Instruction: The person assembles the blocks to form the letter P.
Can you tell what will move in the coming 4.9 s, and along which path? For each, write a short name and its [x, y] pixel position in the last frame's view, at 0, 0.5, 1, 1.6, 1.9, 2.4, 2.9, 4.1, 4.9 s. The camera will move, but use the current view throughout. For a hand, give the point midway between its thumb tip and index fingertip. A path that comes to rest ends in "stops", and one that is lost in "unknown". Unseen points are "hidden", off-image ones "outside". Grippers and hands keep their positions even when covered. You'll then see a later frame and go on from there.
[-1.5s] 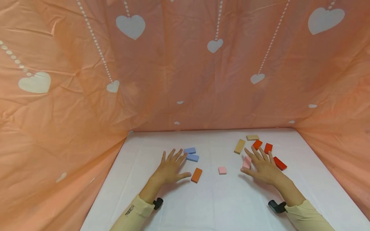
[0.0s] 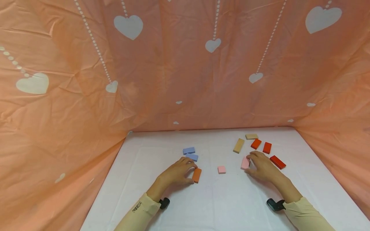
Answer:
orange rectangular block: [197, 175] [200, 174] [205, 174] [208, 175] [209, 175] [209, 175] [210, 177] stops
long pink block: [245, 163] [239, 165] [228, 174] [217, 189] [215, 193] stops
left hand: [193, 176] [196, 176] [202, 176] [204, 177] [205, 177] [205, 176] [206, 176] [202, 170] [188, 159]
right hand: [244, 165] [238, 167] [226, 176] [215, 192] [213, 194] [213, 195] [213, 195] [211, 187] [210, 187]

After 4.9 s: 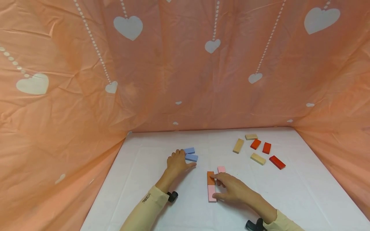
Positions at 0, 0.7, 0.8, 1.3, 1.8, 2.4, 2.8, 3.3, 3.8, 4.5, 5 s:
light blue block: [191, 157] [193, 158] [193, 158] [195, 157] [198, 157] [207, 164] stops
left hand: [188, 159] [189, 157] [189, 157] [190, 157] [197, 158] [205, 166] [207, 166] [207, 166] [205, 164] [193, 153] [189, 151]
right hand: [210, 187] [210, 187] [210, 187] [210, 188] [210, 188] [210, 187] [210, 186] [210, 187] [210, 180] stops

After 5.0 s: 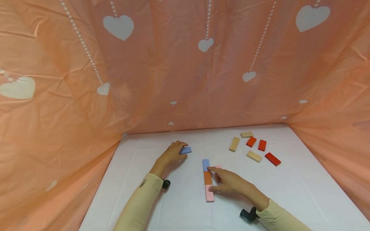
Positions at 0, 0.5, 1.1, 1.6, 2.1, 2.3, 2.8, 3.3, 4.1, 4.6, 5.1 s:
light blue block: [186, 150] [187, 151] [189, 153] [197, 153] [203, 153] stops
left hand: [185, 151] [187, 152] [186, 155] [195, 155] [201, 154] [202, 155] [202, 155] [201, 154] [203, 166] stops
right hand: [206, 180] [206, 180] [206, 180] [206, 180] [205, 180] [205, 180] [205, 179] [205, 178] [229, 151] [234, 146] [234, 145]

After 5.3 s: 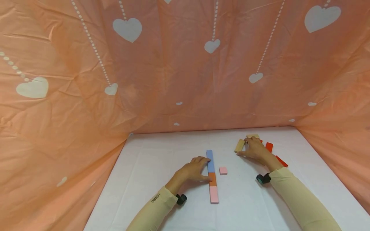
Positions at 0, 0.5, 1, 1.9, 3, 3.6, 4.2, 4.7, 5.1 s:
natural wood block: [239, 146] [232, 144] [218, 142] [209, 142] stops
right hand: [239, 148] [231, 145] [217, 143] [208, 143] [208, 143] [218, 143] [238, 139] [249, 136] [251, 137]

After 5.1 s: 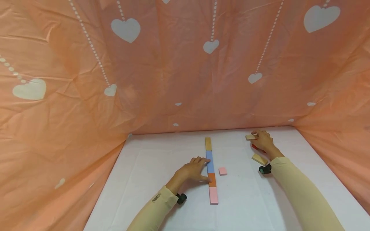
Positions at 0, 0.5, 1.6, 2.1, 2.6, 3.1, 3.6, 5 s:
natural wood block: [251, 137] [246, 137] [224, 139] [218, 140] stops
right hand: [250, 137] [245, 136] [222, 140] [216, 141] [215, 140] [214, 140] [218, 138] [252, 144]

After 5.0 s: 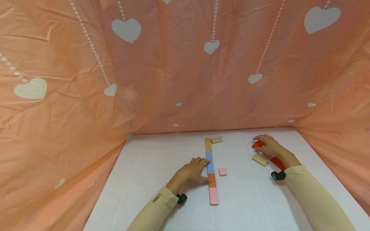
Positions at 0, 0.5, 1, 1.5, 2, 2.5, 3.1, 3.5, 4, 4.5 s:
red rectangular block: [258, 144] [258, 145] [256, 146] [251, 144] [241, 140] [234, 139] [229, 139] stops
right hand: [252, 145] [254, 147] [255, 146] [250, 144] [240, 142] [232, 141] [228, 141] [227, 141] [227, 141] [230, 138]

